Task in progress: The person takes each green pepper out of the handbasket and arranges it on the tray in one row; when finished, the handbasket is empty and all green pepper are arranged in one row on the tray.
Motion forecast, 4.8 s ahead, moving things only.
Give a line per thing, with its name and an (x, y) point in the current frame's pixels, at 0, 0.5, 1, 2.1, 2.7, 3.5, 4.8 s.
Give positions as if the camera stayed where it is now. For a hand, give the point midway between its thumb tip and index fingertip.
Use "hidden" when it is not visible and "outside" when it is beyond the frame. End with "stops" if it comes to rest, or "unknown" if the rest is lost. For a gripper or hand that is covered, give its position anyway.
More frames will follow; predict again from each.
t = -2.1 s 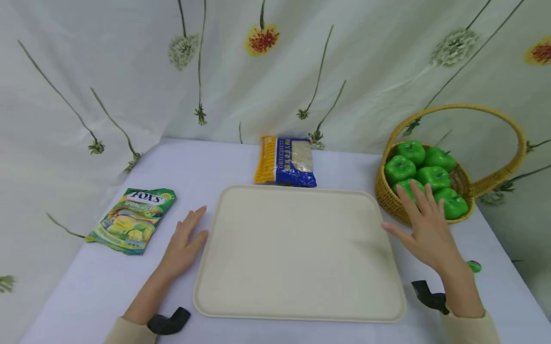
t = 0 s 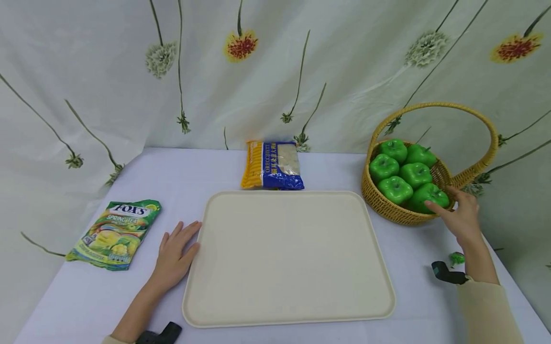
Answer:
green bell pepper: (429, 199) (428, 199) (428, 199) (435, 195) (439, 183) (313, 185) (210, 217)
right hand: (427, 193) (425, 193) (424, 193) (428, 189) (430, 177) (302, 181) (197, 217)

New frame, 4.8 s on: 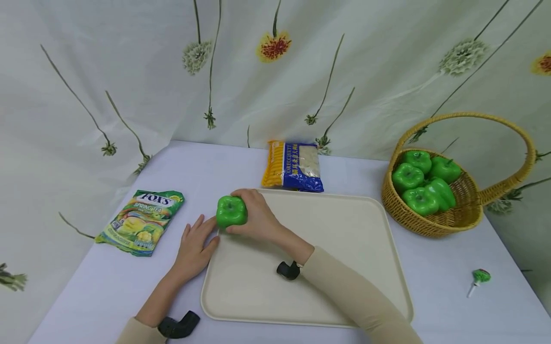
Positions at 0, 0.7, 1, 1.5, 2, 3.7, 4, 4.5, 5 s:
green bell pepper: (442, 193) (442, 193) (442, 193) (442, 193) (442, 193) (441, 187) (441, 188) (451, 183) (469, 179)
right hand: (219, 212) (230, 210) (265, 205) (378, 183) (459, 160) (428, 181) (430, 182) (445, 178) (462, 173)

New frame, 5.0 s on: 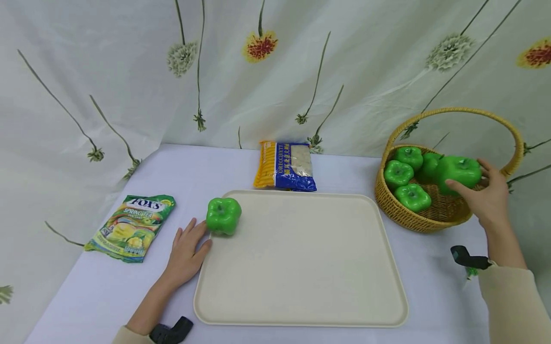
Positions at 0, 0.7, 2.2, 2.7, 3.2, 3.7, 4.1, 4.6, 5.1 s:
green bell pepper: (457, 175) (398, 181) (258, 217) stops
right hand: (452, 169) (390, 178) (249, 216) (247, 217) (248, 216) (248, 216) (267, 211) (357, 197) (424, 186)

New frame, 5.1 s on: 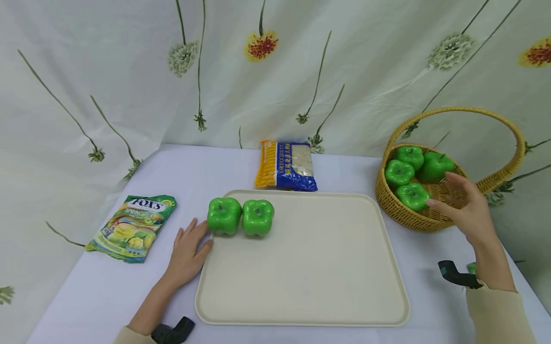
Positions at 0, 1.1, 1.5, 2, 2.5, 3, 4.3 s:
green bell pepper: (413, 197) (413, 197) (413, 196) (414, 196) (427, 194) (443, 186) (302, 211)
right hand: (425, 186) (407, 191) (402, 191) (404, 191) (422, 187) (440, 179) (293, 203)

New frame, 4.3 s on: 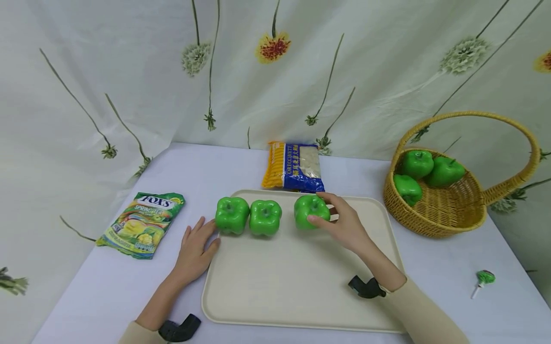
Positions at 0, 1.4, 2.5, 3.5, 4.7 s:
green bell pepper: (311, 212) (296, 220) stops
right hand: (301, 205) (288, 217) (289, 220) (319, 208) (414, 184)

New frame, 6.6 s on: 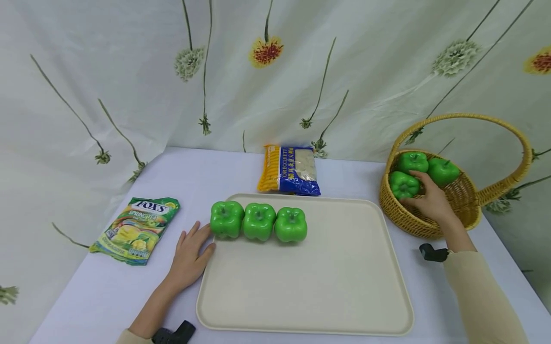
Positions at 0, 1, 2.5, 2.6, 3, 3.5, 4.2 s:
green bell pepper: (404, 185) (442, 183) (321, 225) stops
right hand: (394, 184) (441, 179) (316, 219) (316, 218) (316, 219) stops

